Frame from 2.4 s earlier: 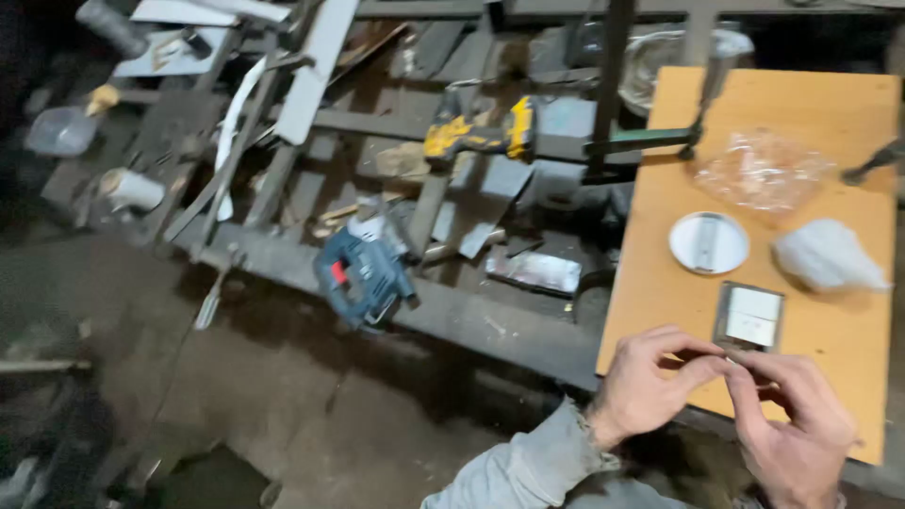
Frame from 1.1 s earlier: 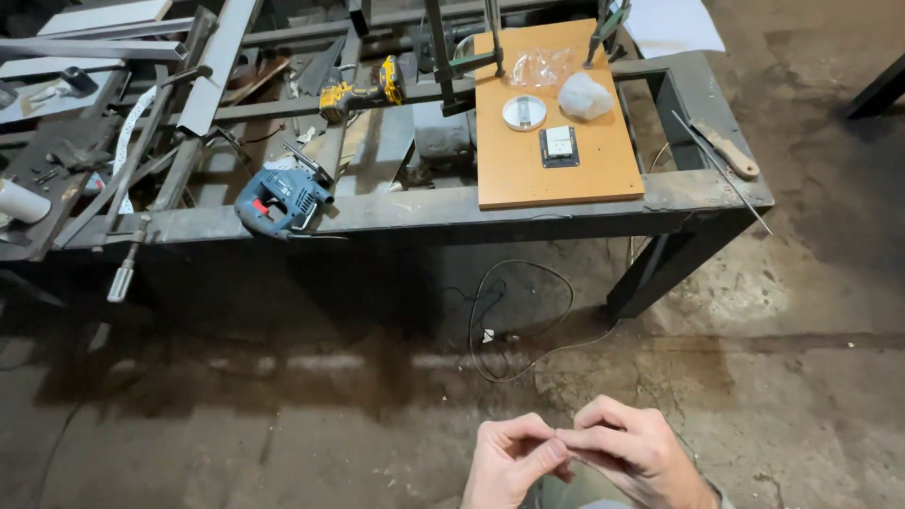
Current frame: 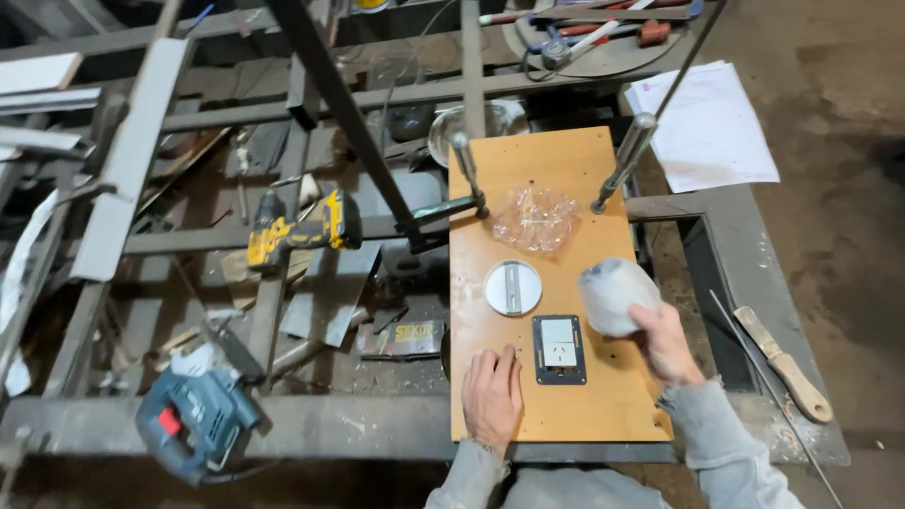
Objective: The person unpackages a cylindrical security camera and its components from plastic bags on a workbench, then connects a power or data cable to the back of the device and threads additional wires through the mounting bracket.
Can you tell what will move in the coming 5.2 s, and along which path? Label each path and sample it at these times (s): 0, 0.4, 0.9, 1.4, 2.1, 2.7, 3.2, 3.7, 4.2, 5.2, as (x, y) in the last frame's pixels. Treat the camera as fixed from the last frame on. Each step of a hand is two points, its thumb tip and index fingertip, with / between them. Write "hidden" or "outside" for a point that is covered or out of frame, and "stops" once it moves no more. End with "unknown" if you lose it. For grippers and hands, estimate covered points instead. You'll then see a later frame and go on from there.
translucent white plastic bag: (618, 296) (637, 299) (632, 321) (597, 336) (565, 330) (574, 318) (561, 319) (553, 319) (551, 316) (554, 325)
white cylindrical device with black rim and wires: hidden hidden hidden (593, 333) (584, 337) (552, 316) (555, 307) (562, 321) (562, 329) (641, 325)
left hand: (518, 363)/(512, 346) (587, 344)/(572, 293) (584, 324)/(585, 313) (551, 306)/(558, 313) (534, 293)/(549, 299) (521, 274)/(513, 274) (507, 272)/(509, 276) (524, 273)/(520, 273) (521, 276)/(529, 269) (500, 286)/(510, 279)
right hand: (633, 307)/(616, 287) (675, 309)/(628, 291) (668, 306)/(659, 305) (646, 352)/(655, 351) (597, 362)/(597, 336) (670, 330)/(664, 297) (602, 398)/(608, 378) (591, 366)/(579, 327) (575, 371)/(571, 293) (622, 361)/(677, 295)

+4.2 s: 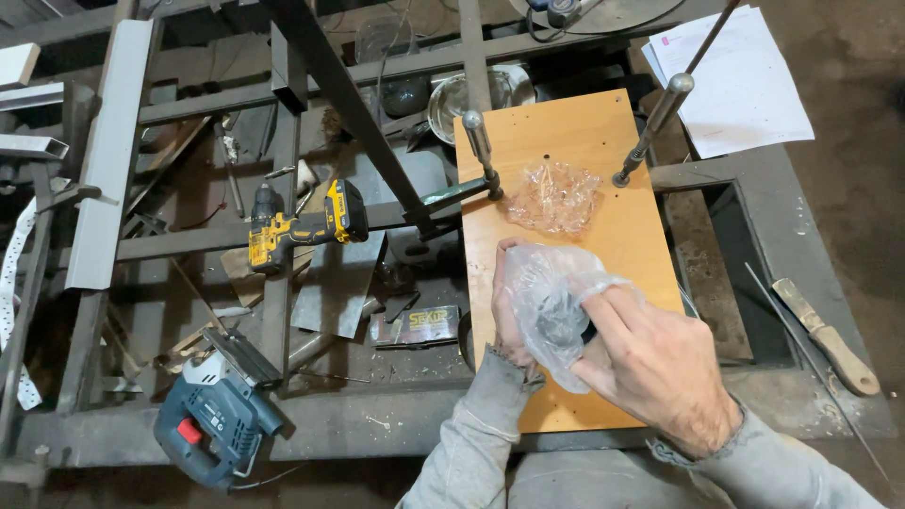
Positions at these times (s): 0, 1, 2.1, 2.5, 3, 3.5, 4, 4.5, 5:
translucent white plastic bag: (552, 304) (552, 308) (510, 343) (509, 357) (581, 337) (608, 371) stops
white cylindrical device with black rim and wires: (563, 317) (653, 316) (771, 295) (720, 264) (724, 282) (711, 313) (720, 329) (728, 338) (722, 350)
left hand: (519, 257)/(527, 249) (496, 265)/(507, 257) (436, 295)/(462, 286) (463, 281)/(478, 280) (543, 278)/(519, 250) (610, 305)/(622, 288) (599, 329)/(615, 304) (610, 330)/(633, 349) (607, 338)/(622, 326)
right hand: (578, 363)/(574, 280) (630, 355)/(695, 283) (776, 325)/(792, 255) (727, 283)/(763, 211) (739, 302)/(754, 220) (730, 347)/(734, 254) (751, 364)/(742, 264) (767, 368)/(748, 256) (750, 385)/(744, 268)

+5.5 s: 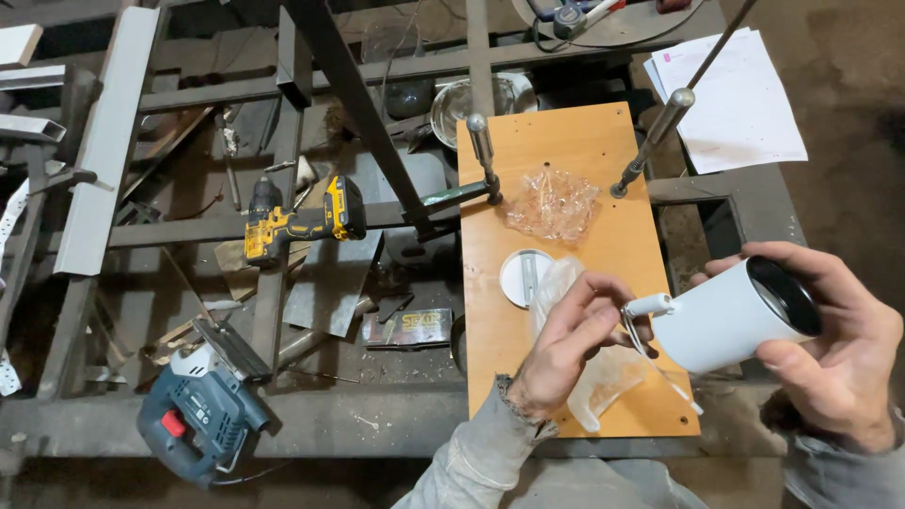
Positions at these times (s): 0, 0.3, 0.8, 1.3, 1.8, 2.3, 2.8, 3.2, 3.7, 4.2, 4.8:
white cylindrical device with black rim and wires: (733, 314) (722, 276) (720, 248) (735, 255) (741, 277) (738, 281) (727, 289) (715, 286) (709, 283) (700, 293) (700, 294)
left hand: (606, 302)/(625, 295) (608, 273)/(637, 279) (617, 286)/(630, 285) (595, 280)/(594, 256) (632, 292)/(627, 271) (638, 310)/(634, 289) (628, 288)/(636, 283) (611, 267)/(644, 288) (599, 260)/(627, 273) (587, 255)/(625, 291) (587, 259)/(619, 290)
right hand: (763, 340)/(756, 246) (745, 297)/(744, 221) (759, 256)/(734, 195) (773, 266)/(754, 198) (792, 290)/(760, 216) (781, 300)/(764, 213) (763, 310)/(753, 222) (739, 304)/(739, 224) (725, 307)/(740, 223) (704, 319)/(731, 232) (707, 322)/(734, 233)

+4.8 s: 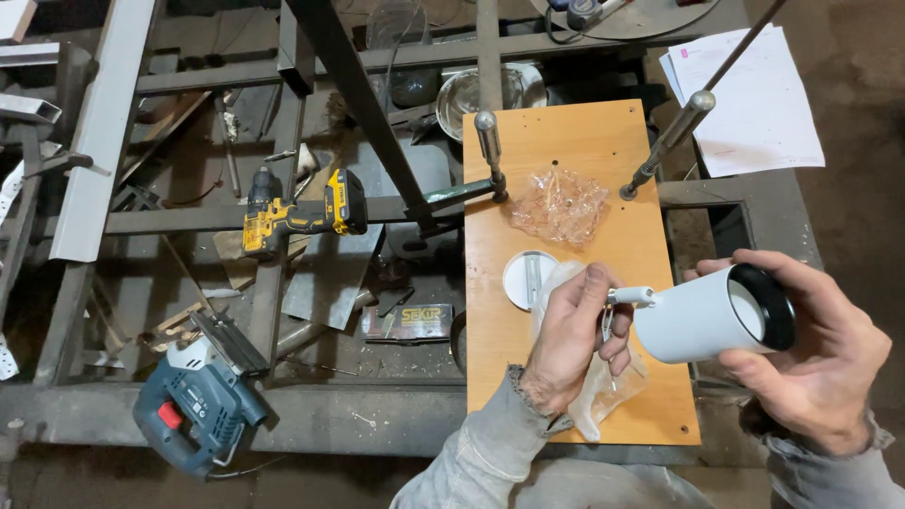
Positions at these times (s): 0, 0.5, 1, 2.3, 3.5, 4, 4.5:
white cylindrical device with black rim and wires: (713, 314) (710, 317) (709, 320) (713, 319) (718, 223) (602, 128) (595, 144)
crumpled clear pinkish plastic wrapper: (557, 208) (557, 208) (557, 208) (557, 208) (557, 208) (568, 226) (550, 213)
left hand: (594, 269)/(625, 301) (600, 271)/(634, 299) (587, 276)/(614, 324) (581, 268)/(603, 318) (531, 245)/(529, 264) (562, 230)/(562, 214) (534, 195)/(539, 199)
right hand: (719, 344)/(751, 251) (710, 344)/(748, 250) (711, 352)/(748, 253) (712, 350)/(749, 252) (709, 248)/(785, 179) (594, 147)/(630, 96) (593, 161)/(627, 115)

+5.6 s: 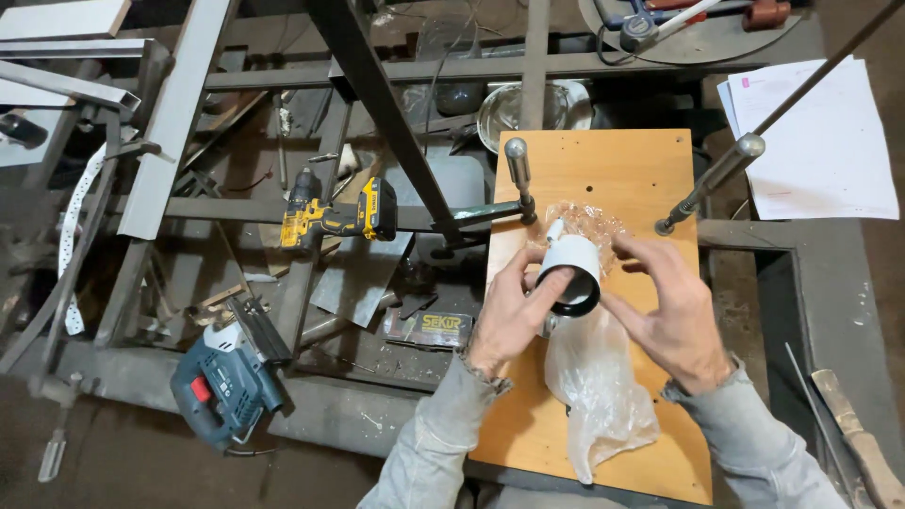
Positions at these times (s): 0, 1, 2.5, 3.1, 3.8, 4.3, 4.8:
white cylindrical device with black rim and wires: (570, 274) (599, 151) (598, 158) (597, 164) (596, 172) (593, 177) (605, 163)
left hand: (567, 278)/(554, 259) (590, 120)/(573, 172) (587, 129)/(581, 179) (588, 135)/(572, 180) (588, 142)/(575, 192) (589, 149)/(583, 192) (572, 195)/(570, 195)
right hand: (598, 304)/(617, 239) (597, 185)/(590, 172) (584, 184)/(589, 177) (582, 192)/(583, 180) (599, 195)/(592, 184) (623, 179)/(621, 140) (609, 185)/(597, 139)

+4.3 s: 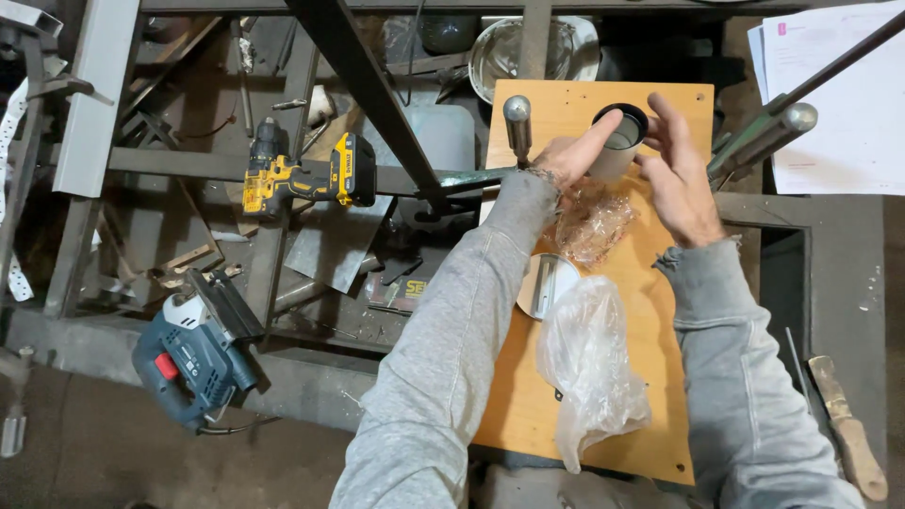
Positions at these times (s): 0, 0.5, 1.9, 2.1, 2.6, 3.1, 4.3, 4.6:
white cylindrical device with black rim and wires: (615, 141) (633, 127) (646, 132) (646, 132) (643, 129) (642, 133) (630, 155) (626, 156)
left hand: (616, 109)/(600, 156) (586, 157)/(582, 155) (591, 161)/(592, 163) (599, 168)/(597, 163) (600, 164)/(593, 163) (594, 177)/(593, 168) stops
right hand: (654, 151)/(658, 99) (634, 155)/(627, 95) (638, 162)/(655, 101) (638, 162)/(652, 99) (635, 162)/(655, 98) (635, 162)/(652, 101) (628, 182)/(636, 127) (621, 186)/(632, 133)

